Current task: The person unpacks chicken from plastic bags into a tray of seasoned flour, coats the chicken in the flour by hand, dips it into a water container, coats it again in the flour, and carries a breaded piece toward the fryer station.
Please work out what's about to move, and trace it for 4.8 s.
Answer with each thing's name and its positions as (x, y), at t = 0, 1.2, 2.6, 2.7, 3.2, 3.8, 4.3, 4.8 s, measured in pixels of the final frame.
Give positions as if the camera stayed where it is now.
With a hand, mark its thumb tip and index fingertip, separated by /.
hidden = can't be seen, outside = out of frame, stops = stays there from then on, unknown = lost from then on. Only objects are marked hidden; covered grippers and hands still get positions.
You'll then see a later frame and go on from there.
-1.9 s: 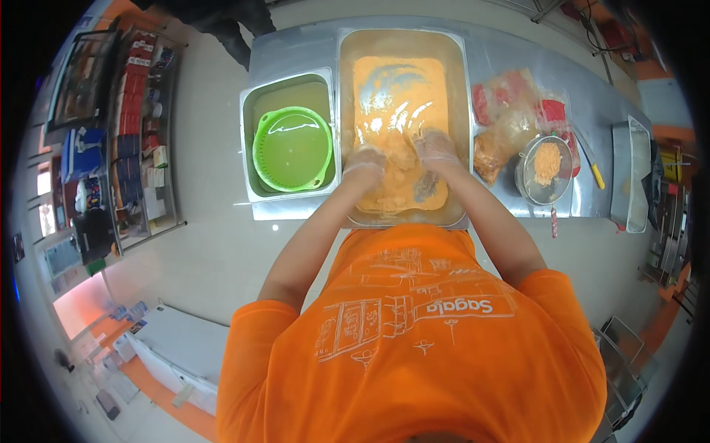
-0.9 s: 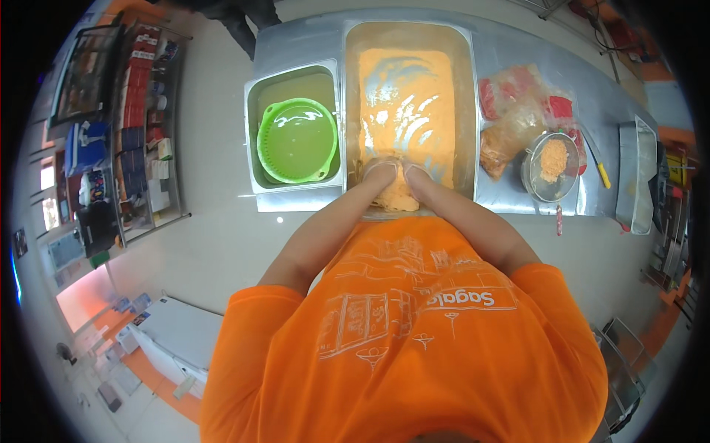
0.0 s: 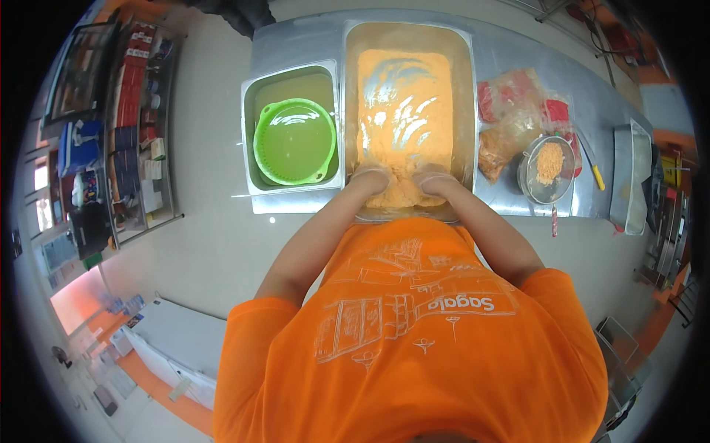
breaded chicken piece: (401, 184) (402, 133) (411, 132) (407, 132) (410, 104) stops
breaded chicken piece: hidden (388, 194) hidden hidden hidden (402, 146) (411, 141) (404, 128)
left hand: (381, 174)/(381, 174) (379, 164)/(375, 165) (384, 116)/(385, 111) (380, 119)/(380, 113) (394, 106)/(393, 103) (381, 149)/(378, 149) (391, 133)/(389, 135) (389, 125)/(385, 123)
right hand: (421, 179)/(417, 179) (404, 190)/(406, 189) (427, 138)/(428, 135) (424, 135)/(426, 134) (418, 107)/(420, 102) (416, 138)/(419, 144) (425, 133)/(431, 137) (416, 121)/(424, 120)

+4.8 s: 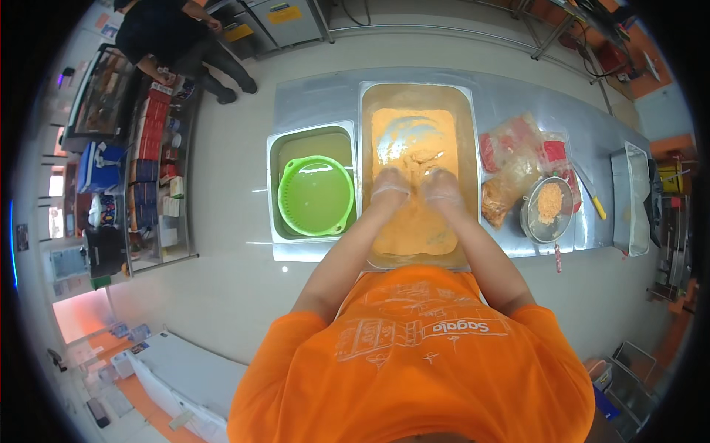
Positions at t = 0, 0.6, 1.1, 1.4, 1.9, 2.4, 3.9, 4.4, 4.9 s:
breaded chicken piece: (423, 158) (423, 158) (420, 142) (419, 138) (430, 152) (438, 158) hidden hidden hidden
breaded chicken piece: (415, 184) (416, 163) (414, 153) (410, 144) (406, 144) (393, 150) hidden hidden hidden
left hand: (401, 182)/(398, 180) (382, 175)/(377, 167) (402, 151)/(403, 144) (399, 148)/(399, 139) (403, 151)/(397, 149) (391, 142)/(389, 144) (190, 220)/(188, 225) (226, 116)/(223, 118) (297, 67)/(299, 69)
right hand: (425, 178)/(432, 176) (430, 161)/(432, 155) (424, 158)/(426, 144) (427, 155)/(429, 146) (429, 159)/(433, 153) (435, 138)/(431, 140) (453, 172)/(455, 172) (454, 169)/(469, 173) (410, 161)/(431, 167)

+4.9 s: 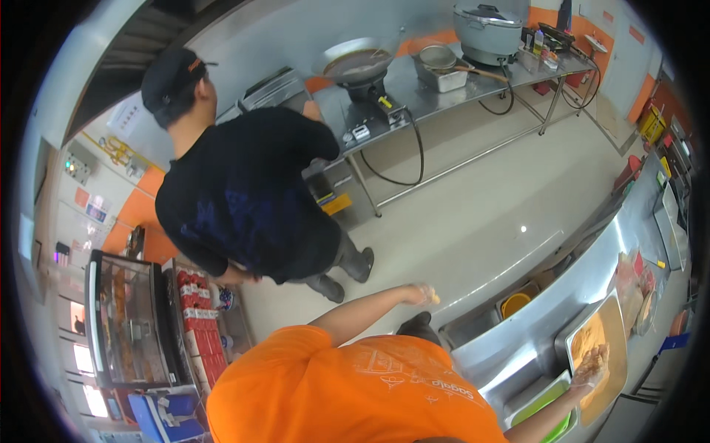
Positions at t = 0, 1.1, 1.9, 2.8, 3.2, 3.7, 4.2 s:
left hand: (426, 300)/(427, 300) (378, 139)/(381, 141) (378, 142)/(380, 143) (373, 143)/(380, 148) (372, 145)/(378, 147) (374, 143)/(381, 141) (375, 142)/(380, 140)
right hand: (598, 354)/(602, 344) (509, 68)/(508, 70) (503, 108)/(504, 115) (505, 119)/(504, 124) (513, 131)/(512, 135) stops

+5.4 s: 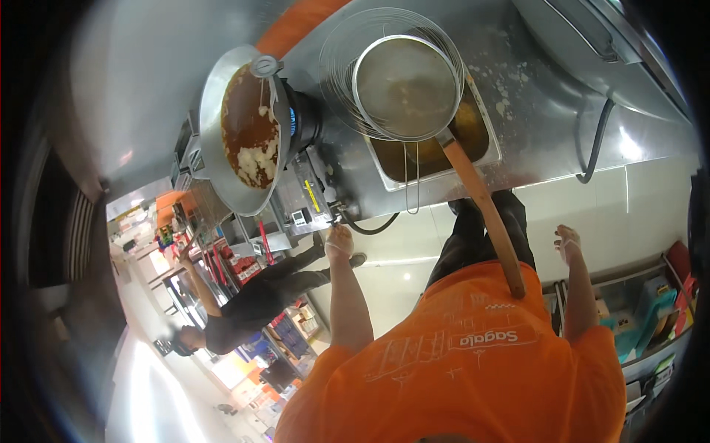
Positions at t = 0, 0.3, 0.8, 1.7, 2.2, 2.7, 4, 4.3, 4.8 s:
breaded chicken piece: hidden hidden hidden hidden (449, 411) (449, 411) (451, 407) (451, 395) (456, 386)
breaded chicken piece: hidden hidden hidden hidden hidden (454, 416) (458, 412) (462, 405) (466, 405)
gas burner valve knob: (336, 224) (336, 225) (340, 223) (352, 219) hidden hidden hidden hidden hidden
left hand: (327, 226)/(332, 225) (329, 225)/(333, 226) (332, 225)/(334, 223) (368, 261)/(369, 259) (437, 356)/(435, 353) (451, 410)/(455, 407) (454, 416)/(457, 413) (462, 408)/(463, 406) (465, 408)/(466, 405)
right hand: (558, 227)/(556, 224) (557, 228)/(556, 226) (559, 232)/(557, 230) (578, 203)/(580, 204) (487, 212)/(490, 207) (412, 398)/(412, 394) (442, 419)/(441, 414) (446, 401)/(448, 398) (451, 391)/(451, 389)

